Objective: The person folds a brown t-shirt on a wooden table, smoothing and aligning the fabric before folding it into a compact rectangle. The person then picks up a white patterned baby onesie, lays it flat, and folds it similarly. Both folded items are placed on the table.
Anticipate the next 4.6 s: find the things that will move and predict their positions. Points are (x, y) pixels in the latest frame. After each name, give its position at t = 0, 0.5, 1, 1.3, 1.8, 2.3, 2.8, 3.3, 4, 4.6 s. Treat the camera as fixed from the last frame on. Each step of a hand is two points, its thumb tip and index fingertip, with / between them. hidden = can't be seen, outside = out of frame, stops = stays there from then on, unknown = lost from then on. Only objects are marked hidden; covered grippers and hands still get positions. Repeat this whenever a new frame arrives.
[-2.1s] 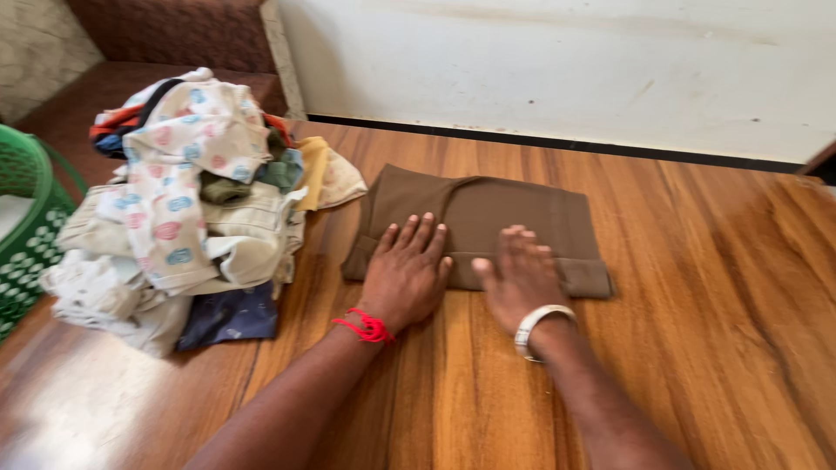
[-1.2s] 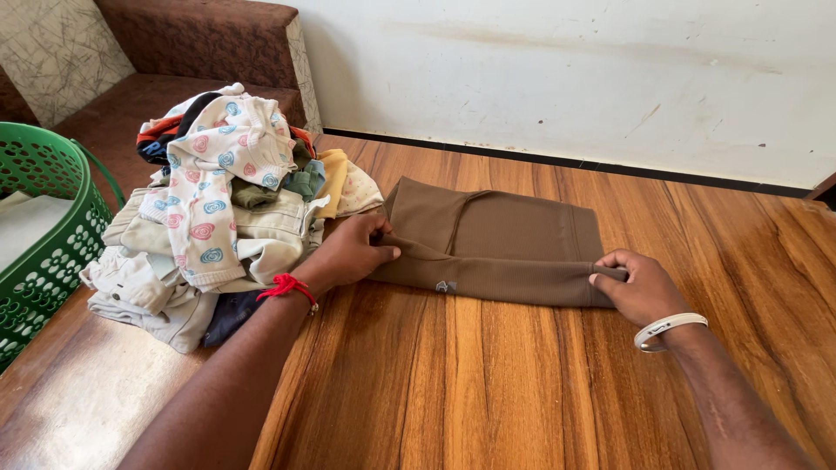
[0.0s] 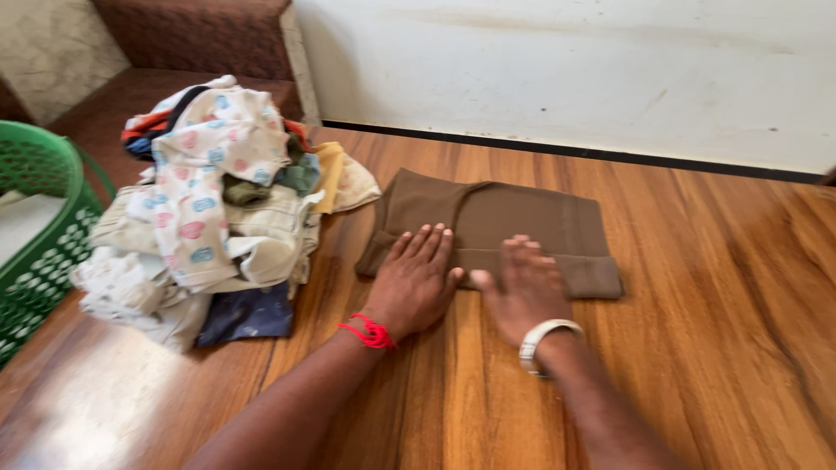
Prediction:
left hand: (455, 270)/(442, 233) (453, 259)/(443, 224) (410, 255)/(394, 225) (383, 239)/(363, 207) (456, 248)/(442, 214) (454, 252)/(440, 216) (457, 250)/(445, 213) (470, 254)/(463, 254) (554, 281)/(553, 276) (556, 290)/(554, 277)
right hand: (480, 272)/(514, 239) (546, 262)/(581, 236) (430, 270)/(451, 241) (423, 283)/(454, 240) (477, 283)/(505, 240) (517, 255)/(550, 228) (543, 270)/(571, 236) (535, 263)/(534, 258) (585, 279)/(581, 271) (566, 267)/(557, 241)

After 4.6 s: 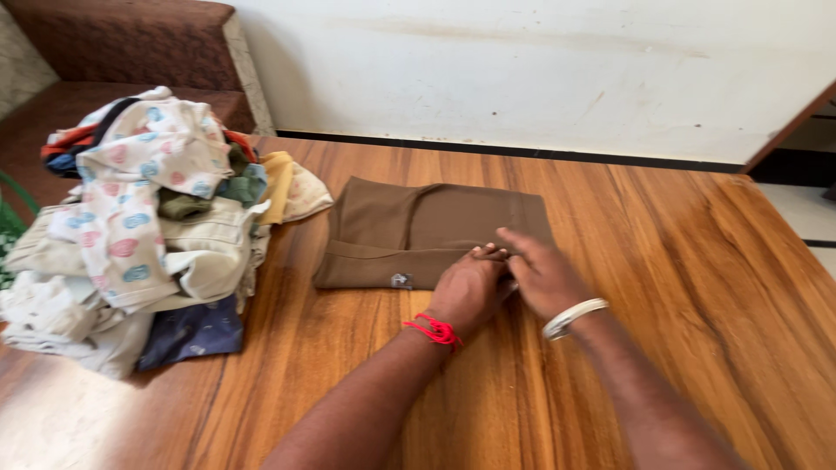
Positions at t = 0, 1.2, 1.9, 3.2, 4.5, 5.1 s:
left hand: (507, 283)/(505, 270) (359, 278)/(347, 236) (356, 272)/(334, 235) (358, 186)/(366, 181) (384, 239)/(376, 231) (379, 232)/(375, 228)
right hand: (515, 260)/(506, 234) (351, 288)/(357, 244) (439, 285)/(471, 239) (517, 201)/(521, 193) (501, 254)/(504, 246) (524, 247)/(525, 239)

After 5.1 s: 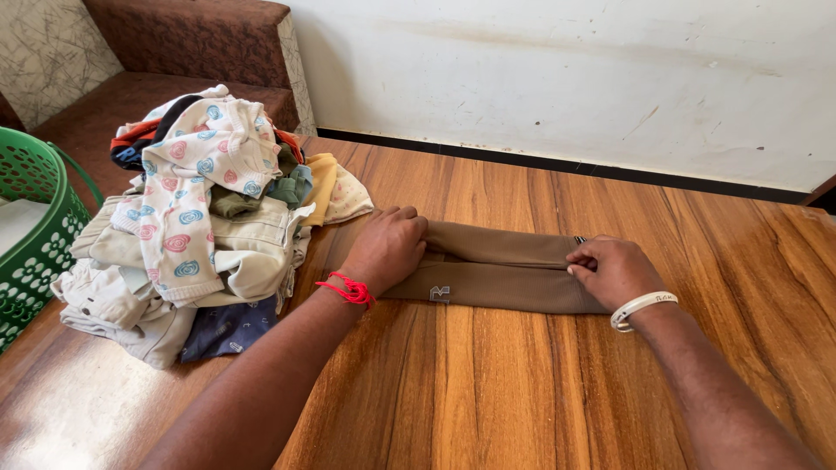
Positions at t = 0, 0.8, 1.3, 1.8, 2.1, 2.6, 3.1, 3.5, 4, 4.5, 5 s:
brown t-shirt: (481, 266) (478, 266) (484, 267) (484, 264) (478, 264) (478, 267) (477, 267) (486, 266) (483, 263) (480, 265) (499, 251)
left hand: (421, 243)/(417, 239) (452, 255)/(448, 220) (460, 258)/(451, 224) (582, 268)/(569, 233) (572, 280)/(568, 246) (573, 278)/(570, 235) (572, 300)/(570, 243) (525, 280)/(489, 220) (444, 260)/(394, 212) (447, 268)/(400, 215) (453, 201)/(444, 167)
right hand: (569, 270)/(569, 262) (444, 252)/(472, 223) (587, 263)/(603, 264) (603, 271)/(599, 263) (594, 259)/(589, 251) (567, 270)/(591, 247) (543, 252)/(562, 233) (529, 266)/(570, 239) (523, 260)/(570, 238) (466, 256)/(490, 222) (526, 292)/(589, 270)

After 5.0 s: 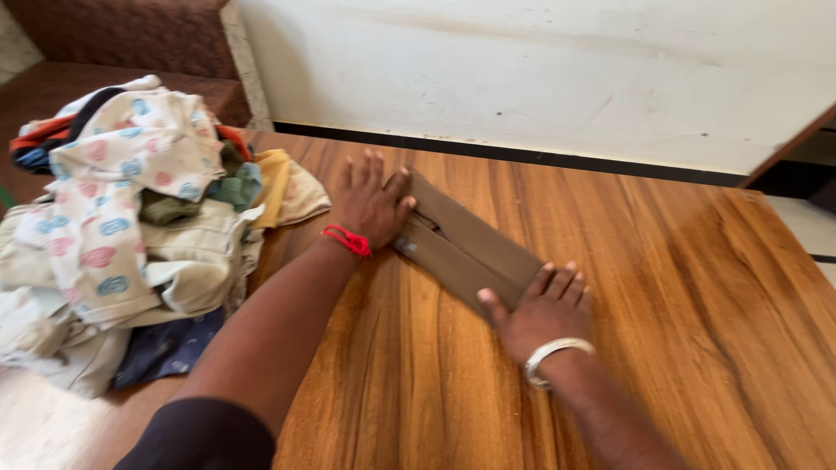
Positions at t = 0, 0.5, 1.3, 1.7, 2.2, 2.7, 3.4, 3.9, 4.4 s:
brown t-shirt: (460, 248) (455, 262) (435, 257) stops
left hand: (411, 198)/(400, 162) (451, 277)/(422, 247) (433, 318)/(426, 280) (447, 359)/(436, 307) (454, 359)/(456, 333) (457, 366)/(458, 351) (462, 352)/(463, 346) (456, 365)/(463, 343) (458, 365)/(460, 342)
right hand: (487, 289)/(549, 262) (514, 306)/(503, 280) (447, 321)/(463, 278) (479, 359)/(489, 308) (489, 367)/(486, 349) (487, 369)/(489, 356) (485, 347)/(480, 338) (478, 359)/(478, 340) (504, 355)/(505, 347)

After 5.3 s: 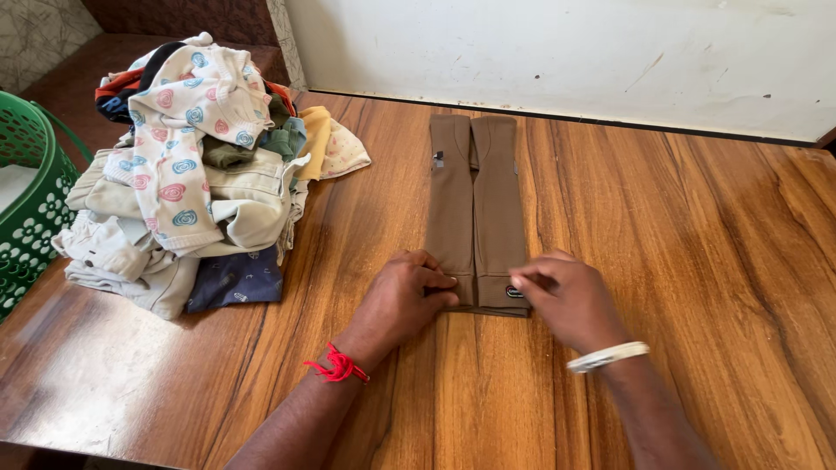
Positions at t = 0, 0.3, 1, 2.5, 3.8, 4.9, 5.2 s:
brown t-shirt: (475, 209) (480, 205) (478, 205) (471, 215) (481, 235) (470, 235) (479, 232)
left hand: (453, 304)/(451, 285) (458, 307)/(457, 284) (454, 316)/(429, 270) (501, 240)/(499, 210) (450, 219)/(439, 178) (408, 201)/(389, 168) (422, 214)/(417, 177)
right hand: (514, 287)/(512, 284) (464, 295)/(462, 281) (465, 301)/(468, 279) (502, 308)/(511, 306) (455, 218)/(455, 191) (544, 238)/(576, 202) (555, 239)/(590, 200)

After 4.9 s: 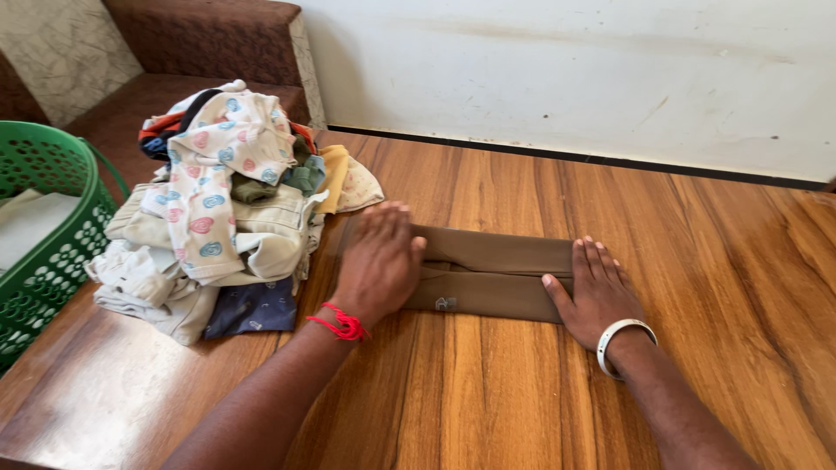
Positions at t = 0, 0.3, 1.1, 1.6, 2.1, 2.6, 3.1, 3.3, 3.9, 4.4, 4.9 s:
brown t-shirt: (478, 273) (487, 270) (487, 272) (480, 272) (491, 272) (495, 272) (495, 272) (491, 270) (482, 267) (453, 258) (456, 246)
left hand: (419, 239)/(401, 207) (431, 252)/(427, 216) (427, 254)/(425, 217) (410, 249)/(399, 213) (474, 237)/(437, 202) (504, 267)/(487, 228) (502, 270)/(485, 229) (530, 272)/(520, 226) (558, 259)/(543, 235) (512, 237)/(518, 234) (431, 215)/(441, 207)
right hand: (551, 277)/(583, 242) (562, 278)/(597, 240) (502, 268)/(533, 234) unknown

